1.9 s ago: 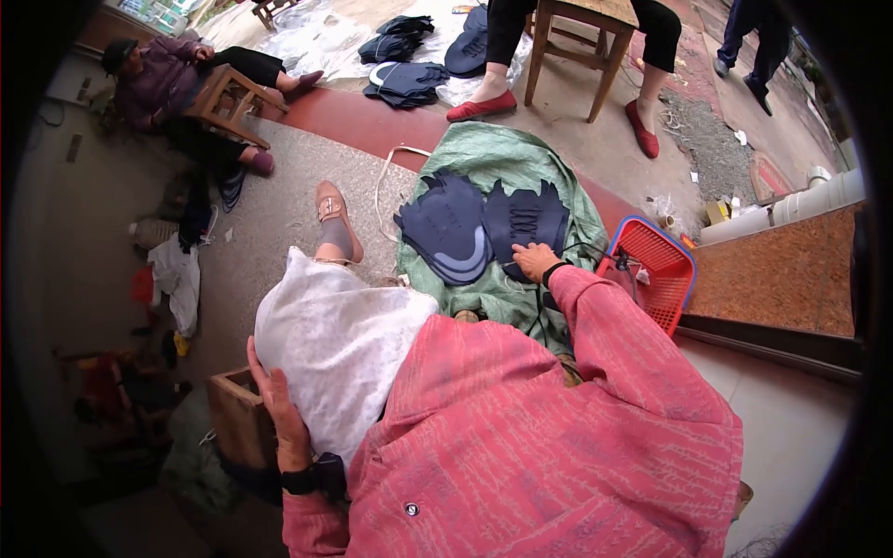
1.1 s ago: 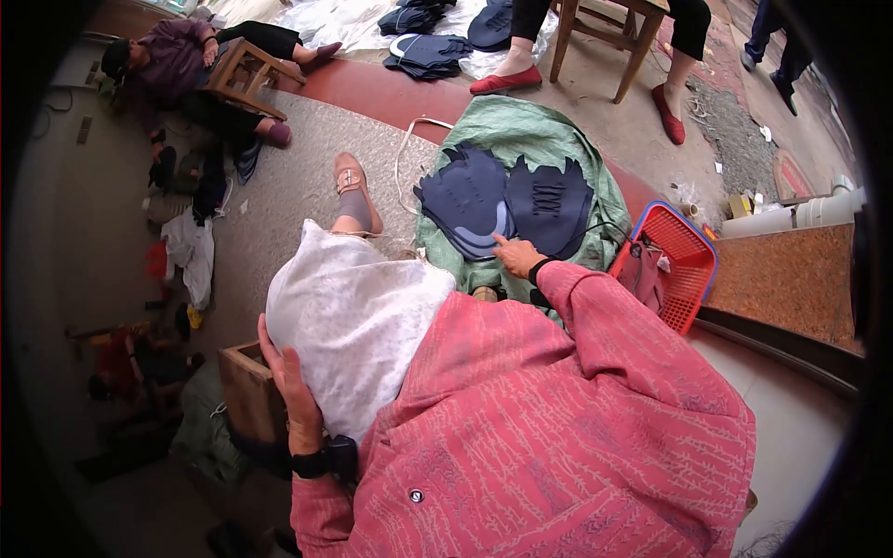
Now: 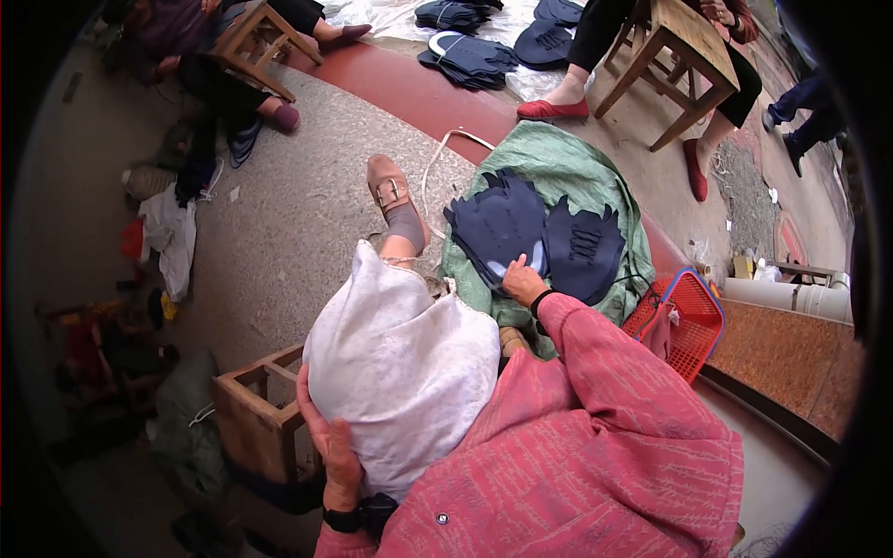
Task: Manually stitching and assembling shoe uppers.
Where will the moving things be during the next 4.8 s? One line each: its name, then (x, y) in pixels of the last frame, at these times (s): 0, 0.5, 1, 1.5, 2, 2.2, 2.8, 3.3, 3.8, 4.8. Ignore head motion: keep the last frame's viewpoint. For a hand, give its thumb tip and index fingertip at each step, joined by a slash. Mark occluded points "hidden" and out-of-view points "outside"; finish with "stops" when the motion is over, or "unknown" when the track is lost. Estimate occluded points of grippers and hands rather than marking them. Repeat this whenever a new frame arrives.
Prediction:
navy fabric shoe upper: (500, 226) (525, 177) (246, 309) (336, 358) (356, 331) (360, 341) (345, 383) (347, 412) (342, 431) (341, 471)
metal lacing needle: hidden hidden hidden (434, 385) (453, 352) (451, 355) hidden hidden (649, 289) (596, 280)
left hand: (342, 418)/(305, 365) (340, 423)/(310, 357) (317, 425)/(305, 398) (324, 414)/(316, 392) (337, 427)/(331, 405) (349, 427)/(344, 408) (330, 428)/(315, 395) (325, 434)/(301, 392) (325, 486)/(293, 446) (341, 517)/(296, 477)
right hand: (514, 276)/(514, 260) (539, 197)/(534, 195) (378, 361)/(394, 368) (450, 400)/(464, 396) (467, 363)/(475, 376) (453, 368)/(473, 374) (442, 369)/(459, 375) (537, 328)/(531, 343) (664, 264)/(652, 273) (599, 293)/(600, 302)

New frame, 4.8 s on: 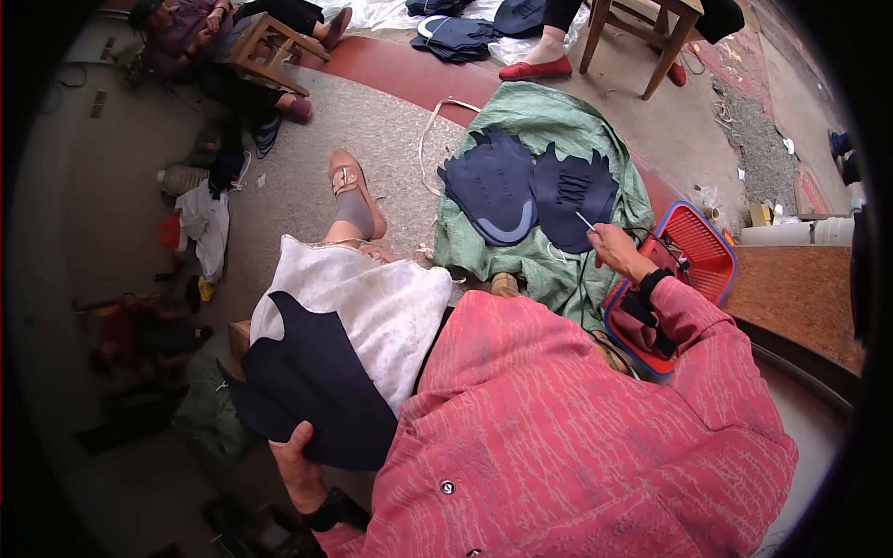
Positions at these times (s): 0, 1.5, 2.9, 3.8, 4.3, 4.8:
navy fabric shoe upper: (313, 384) (326, 319) (339, 329) (337, 333) (342, 341) (342, 341)
metal lacing needle: (585, 220) (349, 334) (371, 366) (359, 365) hidden hidden
black shoelace: hidden hidden hidden (210, 521) (238, 456) (308, 361)
left hand: (306, 428)/(278, 393) outside/(257, 557) (276, 420)/(280, 426) (173, 534)/(174, 525) (225, 462)/(215, 446) (278, 408)/(278, 402)
right hand: (588, 233)/(592, 244) (351, 334)/(333, 321) (383, 342)/(360, 366) (381, 343)/(353, 367) (265, 372)/(255, 367) (370, 291)/(381, 283)

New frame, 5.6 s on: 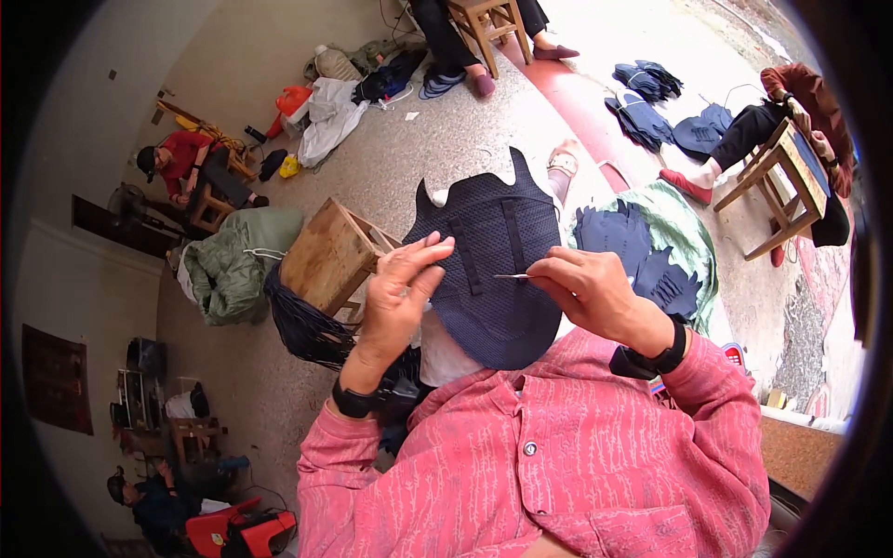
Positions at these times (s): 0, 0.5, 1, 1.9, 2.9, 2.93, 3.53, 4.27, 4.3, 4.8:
navy fabric shoe upper: (493, 268) (514, 262) (516, 261) (511, 263) (497, 264) (497, 264) (493, 265) (494, 267) (495, 267) (490, 260)
metal lacing needle: (511, 276) (505, 271) (500, 276) (478, 284) (462, 277) (462, 277) (469, 276) (463, 284) (463, 284) (467, 278)
black shoelace: (481, 205) (514, 201) (519, 200) (516, 205) (467, 246) (467, 246) (460, 271) (451, 283) (449, 285) (510, 256)
left hand: (448, 274)/(448, 246) (503, 297)/(490, 226) (503, 298)/(490, 227) (492, 294)/(481, 232) (444, 265)/(444, 253) (445, 266)/(444, 254) (460, 278)/(457, 266) (458, 305)/(453, 271) (456, 310)/(451, 276) (443, 246)/(447, 265)
right hand: (545, 283)/(540, 273) (540, 278)/(537, 272) (534, 282)/(521, 271) (504, 291)/(509, 284) (489, 282)/(491, 274) (489, 282)/(491, 274) (489, 280)/(489, 278) (491, 286)/(491, 284) (491, 286)/(491, 283) (499, 289)/(505, 281)

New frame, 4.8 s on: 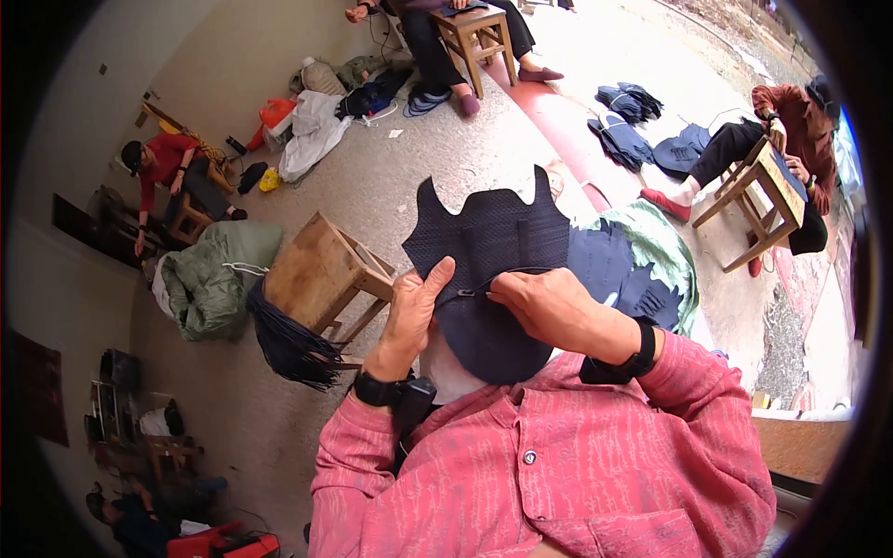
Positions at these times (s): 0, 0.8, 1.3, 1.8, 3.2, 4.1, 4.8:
navy fabric shoe upper: (491, 275) (465, 283) (485, 279) (494, 275) (500, 284) stops
metal lacing needle: (472, 293) (478, 298) (481, 302) (478, 300) hidden (550, 252) (527, 259)
black shoelace: (513, 271) (524, 265) (478, 282) hidden hidden (440, 295) (470, 291)
left hand: (446, 261)/(448, 280) (413, 276)/(409, 312) (460, 298)/(465, 305) (462, 288)/(464, 296) (453, 280)/(457, 273) (312, 342)/(328, 242) (488, 304)/(488, 251)
right hand: (504, 304)/(509, 296) (653, 236)/(650, 241) (507, 304)/(509, 295) (508, 302)/(511, 292) (560, 177)/(563, 162) (548, 289)/(549, 240) (547, 266)/(549, 255)

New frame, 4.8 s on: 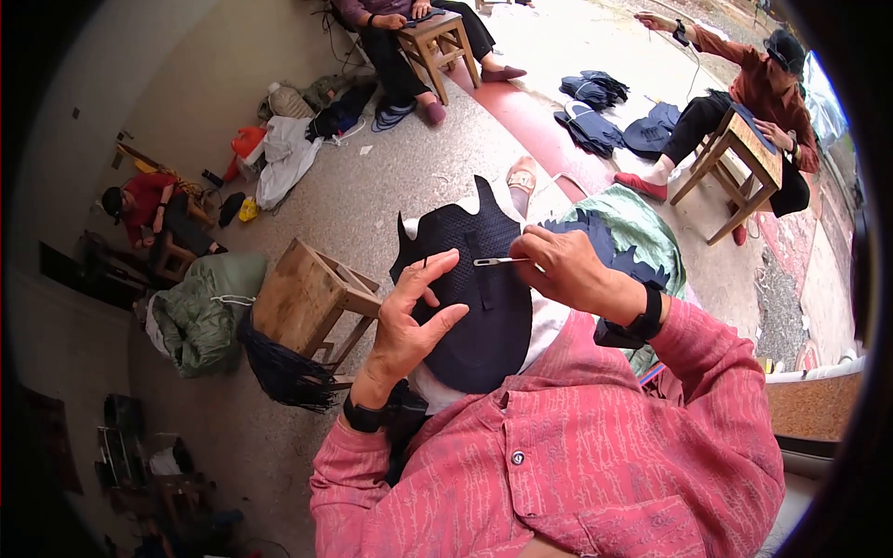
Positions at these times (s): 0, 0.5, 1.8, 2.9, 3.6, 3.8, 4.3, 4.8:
navy fabric shoe upper: (470, 290) (474, 292) (466, 290) (462, 290) (472, 311) (474, 304) (473, 281) (470, 263)
metal lacing needle: (497, 261) (433, 243) (496, 232) (471, 207) (470, 291) (476, 285) (479, 282) hidden
black shoelace: (444, 300) (415, 259) (462, 268) (451, 327) (451, 327) (451, 327) (451, 327) hidden
left hand: (463, 311)/(456, 259) (433, 306)/(425, 290) (454, 312)/(454, 294) (469, 253)/(454, 229) (446, 289)/(450, 289) (445, 281)/(452, 278) (447, 270)/(450, 263) (442, 276)/(438, 263)
right hand: (518, 265)/(519, 254) (458, 224)/(439, 207) (493, 248)/(499, 245) (488, 223)/(479, 210) (498, 292)/(497, 283) (507, 297)/(503, 287) (511, 290)/(505, 285) (468, 298)/(466, 279)

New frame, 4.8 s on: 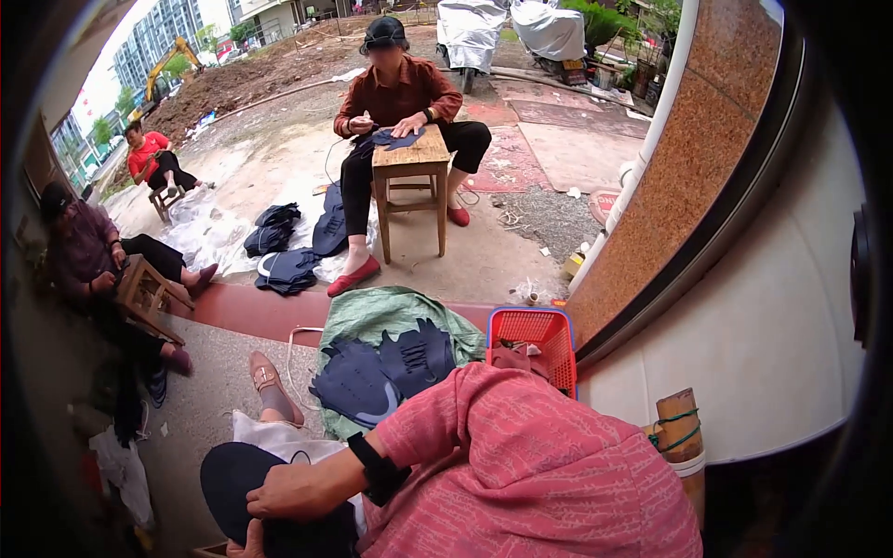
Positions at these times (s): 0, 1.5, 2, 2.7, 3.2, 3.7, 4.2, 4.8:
navy fabric shoe upper: (265, 495) (229, 446) (232, 478) (254, 494) (252, 489) (259, 489) (268, 497) (274, 499)
metal lacing needle: hidden hidden hidden (245, 507) (250, 506) (258, 509) (265, 513) (267, 518)
left hand: (256, 523)/(249, 512) (205, 499)/(207, 492) (225, 518)/(220, 514) (240, 520)/(244, 523) (240, 512)/(244, 518) (244, 512)/(241, 516) (256, 520)/(255, 520) (270, 538)/(264, 533)
right hand: (284, 521)/(269, 511) (245, 503)/(250, 495) (261, 516)/(256, 505) (262, 504)/(263, 494) (281, 508)/(275, 503) (272, 506)/(272, 497) (277, 511)/(275, 500) (283, 511)/(282, 499)

